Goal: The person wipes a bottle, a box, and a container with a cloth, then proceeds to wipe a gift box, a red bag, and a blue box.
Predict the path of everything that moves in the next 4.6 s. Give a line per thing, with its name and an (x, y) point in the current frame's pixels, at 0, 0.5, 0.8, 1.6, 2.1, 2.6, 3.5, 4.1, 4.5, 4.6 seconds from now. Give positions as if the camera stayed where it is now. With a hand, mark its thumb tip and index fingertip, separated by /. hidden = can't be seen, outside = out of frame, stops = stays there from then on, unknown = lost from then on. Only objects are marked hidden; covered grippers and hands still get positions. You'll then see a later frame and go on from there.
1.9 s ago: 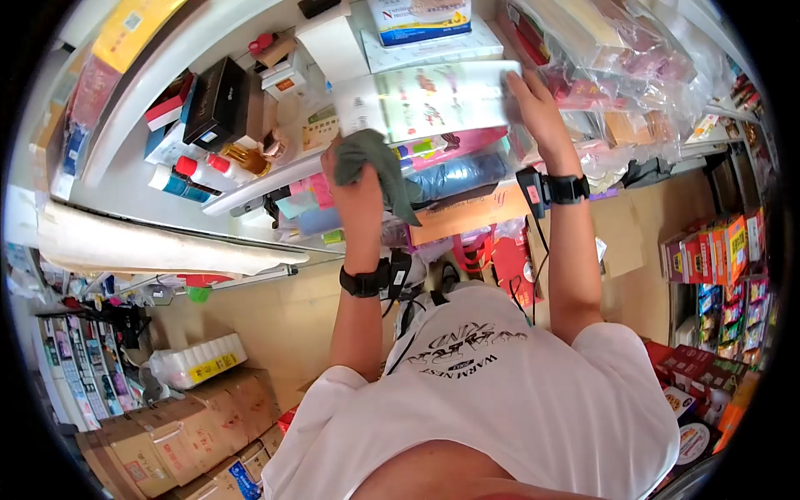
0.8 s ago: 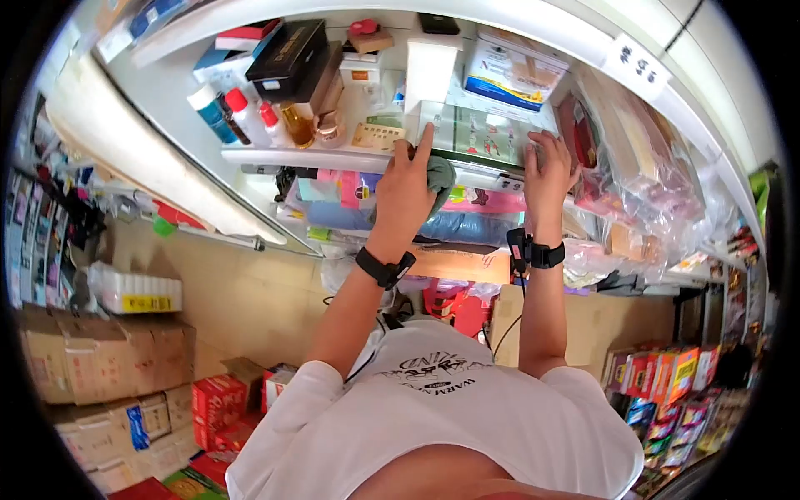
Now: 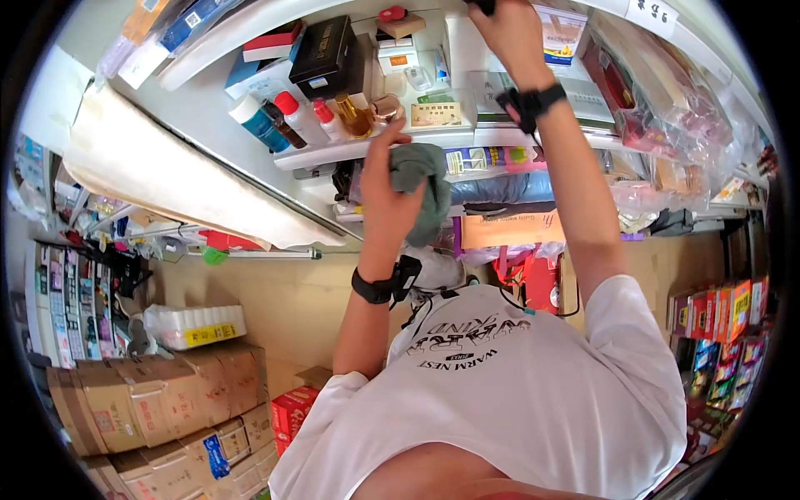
gray-green cloth: (421, 185) (380, 156) (386, 159) (371, 190) (413, 221) (376, 214) (374, 215) (378, 247) (390, 291) (393, 294)
black makeup compact: (482, 6) (430, 143) (425, 171) (452, 172) (435, 176) (409, 180) (401, 173) (401, 200) (407, 221) (410, 222)
left hand: (421, 173)/(402, 118) (397, 147)/(384, 112) (390, 154)/(388, 134) (384, 167)/(346, 125) (432, 201)/(415, 144) (408, 196)/(393, 147) (389, 203)/(384, 163) (405, 231)/(383, 177) (381, 239)/(357, 228) (385, 245)/(351, 237)
right hand: (473, 8)/outside (419, 176)/(446, 135) (415, 195)/(434, 133) (423, 180)/(411, 151) (420, 212)/(424, 151) (428, 216)/(420, 159) (409, 202)/(402, 162) (415, 239)/(404, 177) (427, 241)/(455, 190) (427, 255)/(459, 201)

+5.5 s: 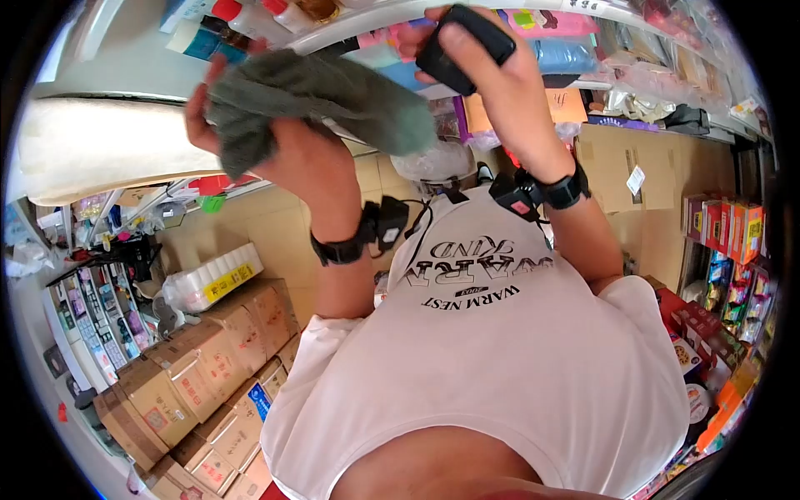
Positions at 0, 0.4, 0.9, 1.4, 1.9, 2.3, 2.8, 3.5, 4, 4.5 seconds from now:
gray-green cloth: (312, 100) (475, 69) (468, 71) (463, 72) (458, 74) (481, 70) (466, 63) (383, 67) (376, 80) (362, 85)
black makeup compact: (465, 47) hidden hidden hidden hidden outside outside outside hidden hidden
left hand: (275, 62)/(211, 75) (452, 48)/outside (437, 48)/outside (435, 39)/outside (462, 48)/(457, 8) (483, 48)/outside (469, 53)/outside (365, 69)/(345, 11) (359, 86)/(339, 33) (351, 104)/(327, 45)
right hand: (447, 27)/(425, 7) outside outside outside (495, 2)/outside outside (486, 21)/(440, 26) outside unknown

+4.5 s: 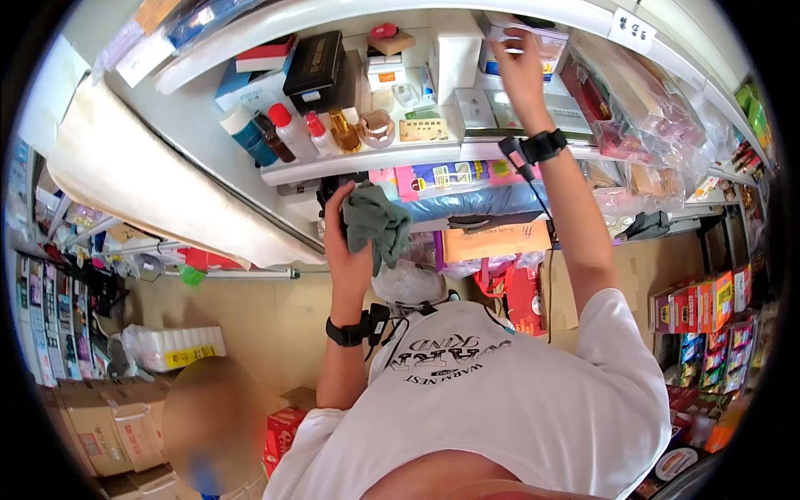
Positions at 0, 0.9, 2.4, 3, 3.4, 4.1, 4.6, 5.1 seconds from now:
gray-green cloth: (375, 221) (342, 239) (429, 199) (421, 174) (404, 218) (361, 217) (328, 258) (315, 280)
white box with blue logo: (455, 52) (452, 60) (472, 245) (469, 235) (480, 198) (464, 187) (459, 74) (452, 42)
left hand: (364, 234)/(357, 185) (334, 237)/(319, 203) (439, 238)/(440, 228) (451, 219)/(450, 208) (405, 223)/(395, 200) (378, 231)/(347, 214) (325, 254)/(301, 239) (315, 278)/(297, 263)
right hand: (499, 32)/(512, 27) (461, 49)/(503, 31) (446, 271)/(482, 224) (455, 263)/(477, 195) (507, 217)/(556, 172) (473, 211)/(474, 185) (462, 85)/(479, 74) (428, 57)/(478, 58)

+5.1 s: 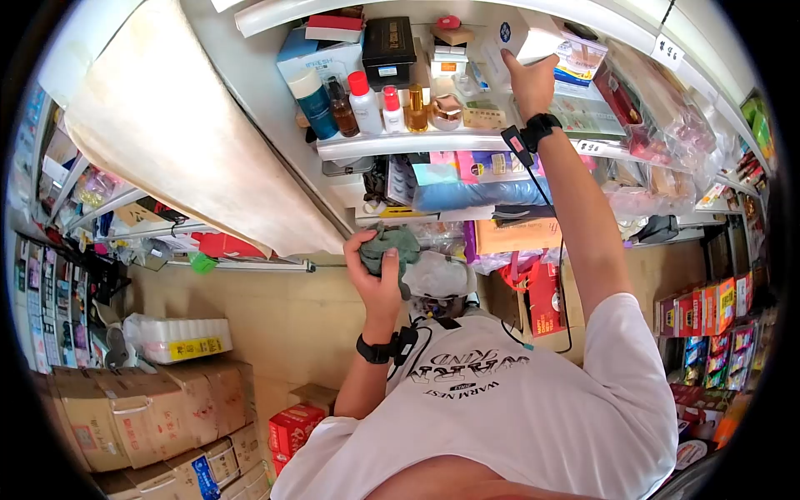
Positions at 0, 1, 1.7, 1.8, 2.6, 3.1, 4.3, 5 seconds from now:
gray-green cloth: (390, 249) (391, 272) (491, 265) (506, 262) (496, 284) (487, 368) (406, 435) (351, 406)
white box with blue logo: (521, 40) hidden (510, 65) (510, 65) (510, 65) (510, 65) hidden hidden
left hand: (389, 247)/(371, 230) (387, 264)/(370, 247) (496, 253)/(489, 235) (512, 251)/(507, 232) (506, 285)/(517, 266) (487, 373)/(507, 372) (401, 437)/(415, 443) (351, 408)/(363, 409)
right hand: (501, 50)/(540, 58) (553, 192)/(543, 187) (638, 327)/(630, 329) (637, 344)/(629, 345) (514, 418)/(508, 413) (397, 473)/(396, 467) (251, 426)/(256, 422) (318, 451)/(318, 449)

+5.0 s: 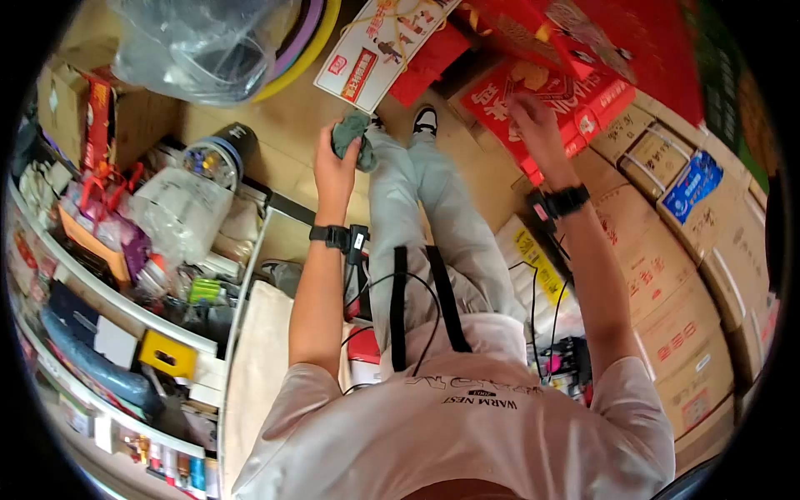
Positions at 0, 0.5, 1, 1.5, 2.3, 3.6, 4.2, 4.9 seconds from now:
gray-green cloth: (354, 137) (344, 75) (329, 63) (354, 74) (333, 84) (340, 84) (382, 52) (397, 61)
illustrated white and red gift box: (381, 47) (375, 66) (382, 57) (387, 40) (394, 71) stops
left hand: (356, 135)/(339, 116) (366, 87)/(353, 74) (343, 72)/(329, 57) (381, 88)/(380, 65) (380, 69)/(367, 51) (372, 89)/(360, 77) (402, 68)/(396, 55) (403, 82)/(408, 65)
right hand: (509, 100)/(507, 99) (377, 29)/(371, 1) (377, 29)/(371, 2) (392, 10)/outside (439, 33)/(463, 13) (454, 26)/(461, 21) (456, 25)/(453, 21) (466, 25)/(458, 28)

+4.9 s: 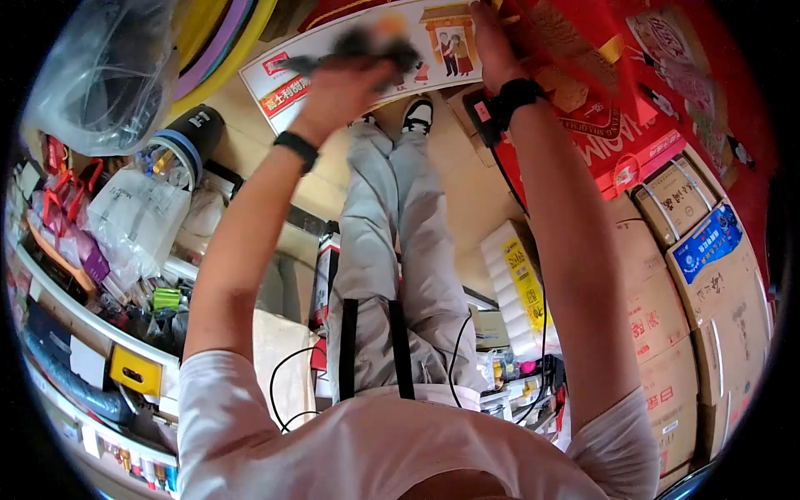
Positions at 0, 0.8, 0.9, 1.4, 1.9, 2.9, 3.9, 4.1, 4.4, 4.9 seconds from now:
gray-green cloth: (369, 52) (268, 74) (277, 74) (351, 63) (286, 84) (480, 163) (616, 158) (635, 159) (659, 160) (647, 151)
illustrated white and red gift box: (372, 60) (370, 63) (370, 62) (368, 63) (363, 61) (390, 67) stops
left hand: (376, 83)/(384, 59) (297, 82)/(279, 74) (322, 71)/(302, 68) (373, 90)/(367, 62) (311, 97)/(298, 79) (485, 169)/(479, 140) (645, 169)/(661, 170) (669, 146)/(684, 143) (639, 170)/(659, 166) (617, 160)/(639, 159)
right hand: (479, 6)/(468, 8) (477, 6)/(468, 1) (478, 5)/(471, 2) outside/(475, 6) (452, 22)/(473, 10) (585, 173)/(612, 180) (580, 198)/(582, 185) stops

